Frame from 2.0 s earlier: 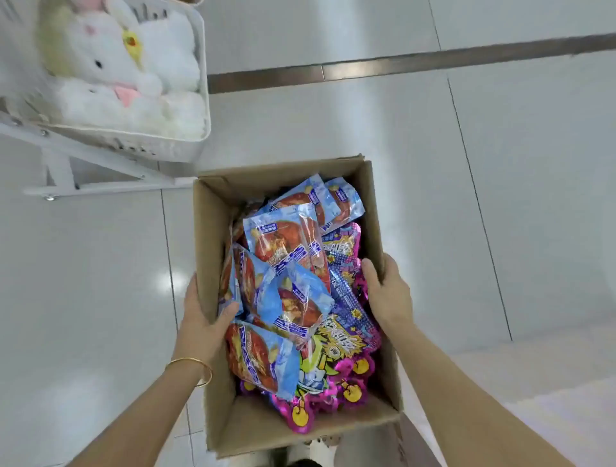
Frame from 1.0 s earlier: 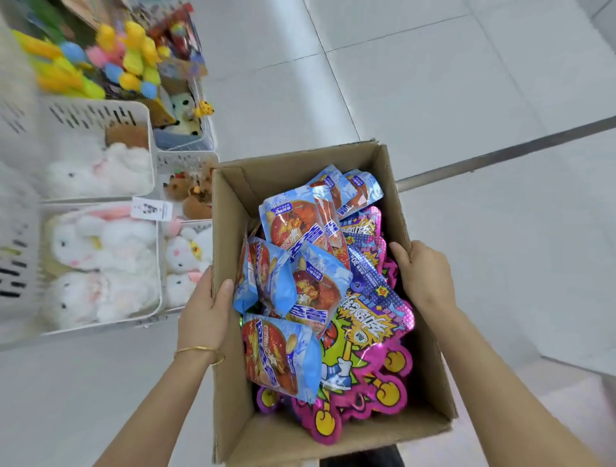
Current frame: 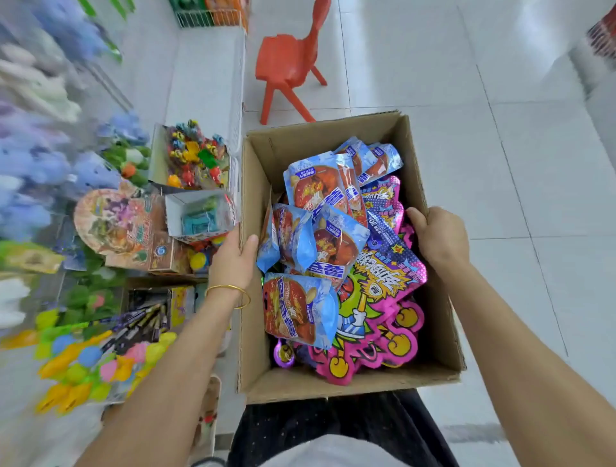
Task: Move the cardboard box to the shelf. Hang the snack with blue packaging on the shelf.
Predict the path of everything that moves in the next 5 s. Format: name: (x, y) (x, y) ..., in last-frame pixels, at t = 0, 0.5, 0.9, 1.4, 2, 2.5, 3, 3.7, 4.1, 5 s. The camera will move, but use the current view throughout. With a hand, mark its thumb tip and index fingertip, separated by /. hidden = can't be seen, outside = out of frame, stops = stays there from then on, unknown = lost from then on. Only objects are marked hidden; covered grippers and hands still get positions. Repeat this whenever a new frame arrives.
cardboard box of snacks: (345, 260) (263, 18) outside (189, 13) (196, 40) (197, 35) stops
blue and red snack pouch: (318, 186) (318, 186) (318, 186) (318, 186) (318, 186) (318, 186) (188, 31) (193, 14) outside outside
left hand: (253, 233)/(239, 220) outside outside outside (165, 27)/(161, 29) outside/(163, 0) (163, 10)/(157, 11) outside/(171, 4) outside outside
right hand: (414, 205)/(428, 231) outside outside outside/(223, 7) (221, 26)/(225, 32) outside (181, 14)/(183, 12) outside outside outside

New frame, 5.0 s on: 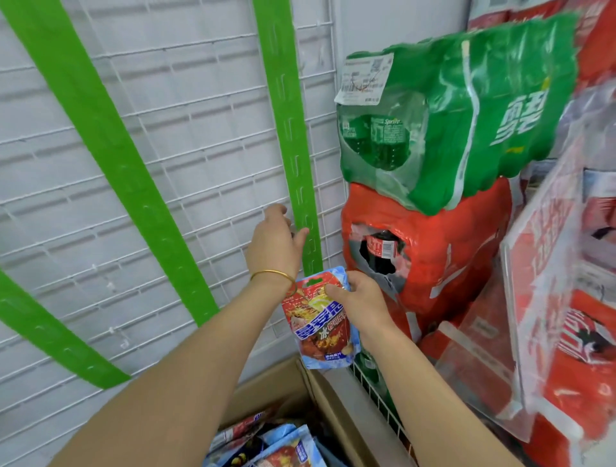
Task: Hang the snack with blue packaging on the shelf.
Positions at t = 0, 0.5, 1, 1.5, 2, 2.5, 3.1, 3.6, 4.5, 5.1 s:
blue and red snack pouch: (320, 320) (324, 314) (330, 304) (325, 314) (319, 276) stops
blue and red snack pouch: (230, 449) (230, 449) (230, 449) (230, 449) (230, 449) (217, 444) (271, 365) (290, 322) (335, 298) (331, 290)
left hand: (306, 226)/(285, 208) (320, 230)/(313, 234) (316, 246)/(317, 257) (305, 265)/(306, 271) (222, 394)/(221, 383) (182, 429)/(188, 428) (227, 413)/(210, 365) (257, 332)/(266, 322) (319, 208)/(316, 211) (328, 220)/(329, 225)
right hand: (326, 286)/(324, 284) (332, 280)/(330, 279) (336, 259)/(344, 274) (332, 277)/(338, 286) (298, 352)/(312, 333) (270, 396)/(282, 371) (272, 351)/(271, 354) (331, 271)/(325, 291) (345, 249)/(345, 260) (344, 232)/(347, 249)

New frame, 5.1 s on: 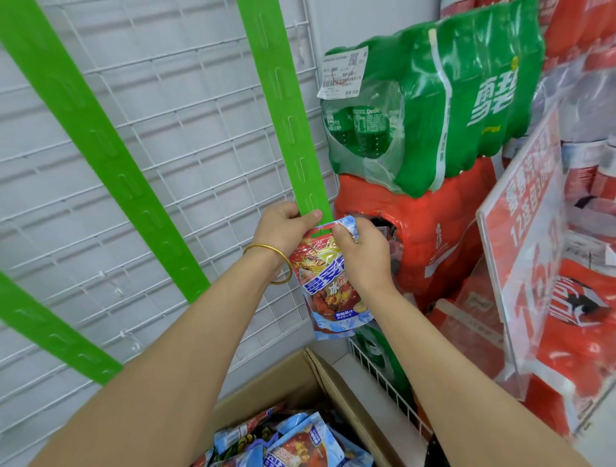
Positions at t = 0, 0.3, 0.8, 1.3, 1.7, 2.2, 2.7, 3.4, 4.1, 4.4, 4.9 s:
blue and red snack pouch: (330, 279) (331, 284) (330, 272) (320, 293) stops
blue and red snack pouch: (245, 429) (245, 429) (245, 429) (245, 429) (249, 428) (240, 401) (296, 357) (316, 291) (326, 240) (320, 234) (323, 249)
left hand: (321, 212)/(322, 216) (316, 215)/(317, 222) (290, 245)/(286, 220) (214, 409)/(219, 392) (230, 435)/(225, 419) (194, 402)/(195, 407) (304, 407)/(276, 340) (287, 296)/(300, 288) (302, 175)/(301, 193) (306, 177)/(305, 193) (310, 176)/(307, 194)
right hand: (337, 222)/(342, 238) (333, 232)/(338, 245) (339, 257)/(354, 245) (304, 351)/(305, 329) (276, 396)/(281, 369) (280, 363)/(291, 342) (299, 323)/(293, 324) (322, 242)/(322, 241) (332, 203)/(331, 199) (327, 194)/(323, 189) (327, 212)/(327, 208)

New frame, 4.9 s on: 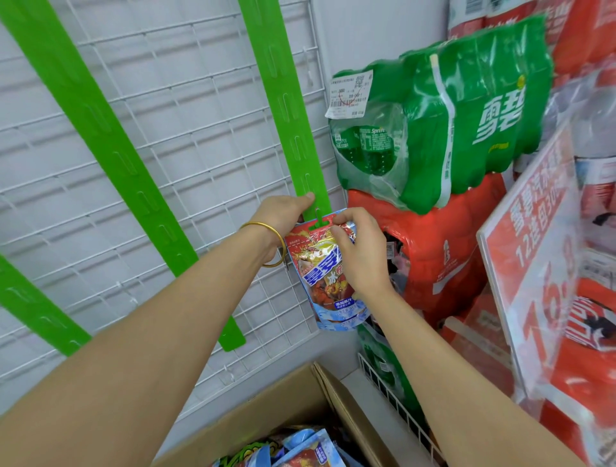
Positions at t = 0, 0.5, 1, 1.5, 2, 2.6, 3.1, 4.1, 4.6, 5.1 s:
blue and red snack pouch: (310, 454) (310, 454) (310, 454) outside (285, 369) (323, 257) (319, 218) (314, 246) stops
blue and red snack pouch: outside outside outside outside outside outside outside outside outside (240, 457)
left hand: (318, 192)/(315, 209) (310, 204)/(307, 219) (258, 371)/(256, 348) (243, 451)/(231, 430) (248, 390)/(247, 382) (292, 165)/(278, 161) (302, 153)/(297, 168) (247, 281)/(242, 260) (164, 447)/(169, 430) (187, 442)/(178, 441)
right hand: (335, 227)/(334, 223) (337, 252)/(339, 236) (308, 422)/(333, 429) (320, 426)/(321, 420) (307, 350)/(312, 326) (325, 199)/(327, 200) (324, 158)/(328, 161) (299, 310)/(296, 294) (260, 440)/(276, 431) (289, 394)/(289, 396)

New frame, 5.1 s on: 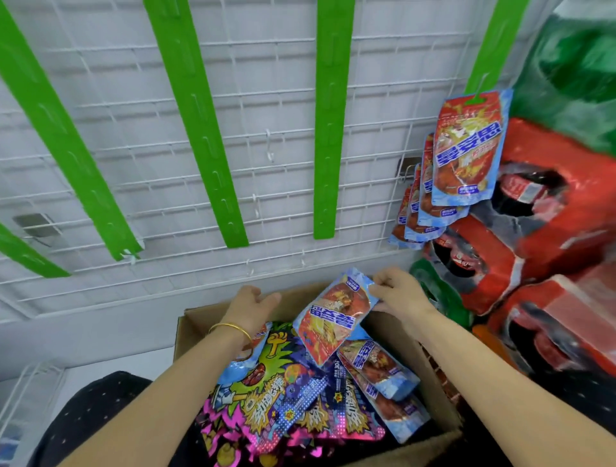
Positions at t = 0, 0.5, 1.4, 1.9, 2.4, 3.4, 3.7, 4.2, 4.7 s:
blue and red snack pouch: (334, 316) (372, 236) (484, 97) (464, 117) (464, 134) stops
blue and red snack pouch: (245, 356) (245, 356) (245, 356) (245, 356) (245, 356) (245, 356) (237, 355) (251, 337) (324, 240)
left hand: (278, 293)/(262, 291) (350, 228)/(346, 224) outside/(502, 29) outside/(494, 31) (456, 58)/(451, 32) (235, 299)/(240, 288) (223, 293)/(229, 282) (211, 297)/(205, 286) (309, 226)/(312, 217)
right hand: (371, 288)/(376, 289) (419, 240)/(426, 233) (551, 17)/(541, 28) (534, 39)/(521, 55) (517, 90)/(552, 64) (303, 323)/(306, 324) (244, 336)/(269, 353) (264, 331)/(270, 326) (348, 234)/(368, 220)

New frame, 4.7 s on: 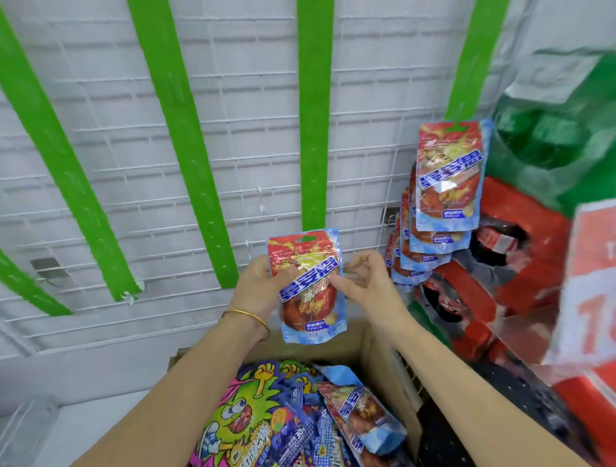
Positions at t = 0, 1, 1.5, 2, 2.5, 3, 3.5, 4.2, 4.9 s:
blue and red snack pouch: (308, 286) (465, 154) (456, 176) (463, 173) (457, 168) (469, 133) (476, 103) (466, 107) (467, 124)
left hand: (296, 272)/(298, 264) (467, 82)/(460, 90) (460, 93)/(465, 99) (348, 227)/(346, 194) (436, 165)/(425, 173) (447, 117)/(452, 118) (446, 88)/(452, 87) (462, 57)/(463, 51) (480, 34)/(477, 48)
right hand: (331, 280)/(348, 268) (471, 133)/(489, 103) (467, 151)/(476, 123) (427, 235)/(427, 203) (467, 190)/(492, 174) (496, 144)/(521, 128) (468, 80)/(507, 52) (473, 84)/(489, 61) (475, 107)/(487, 74)

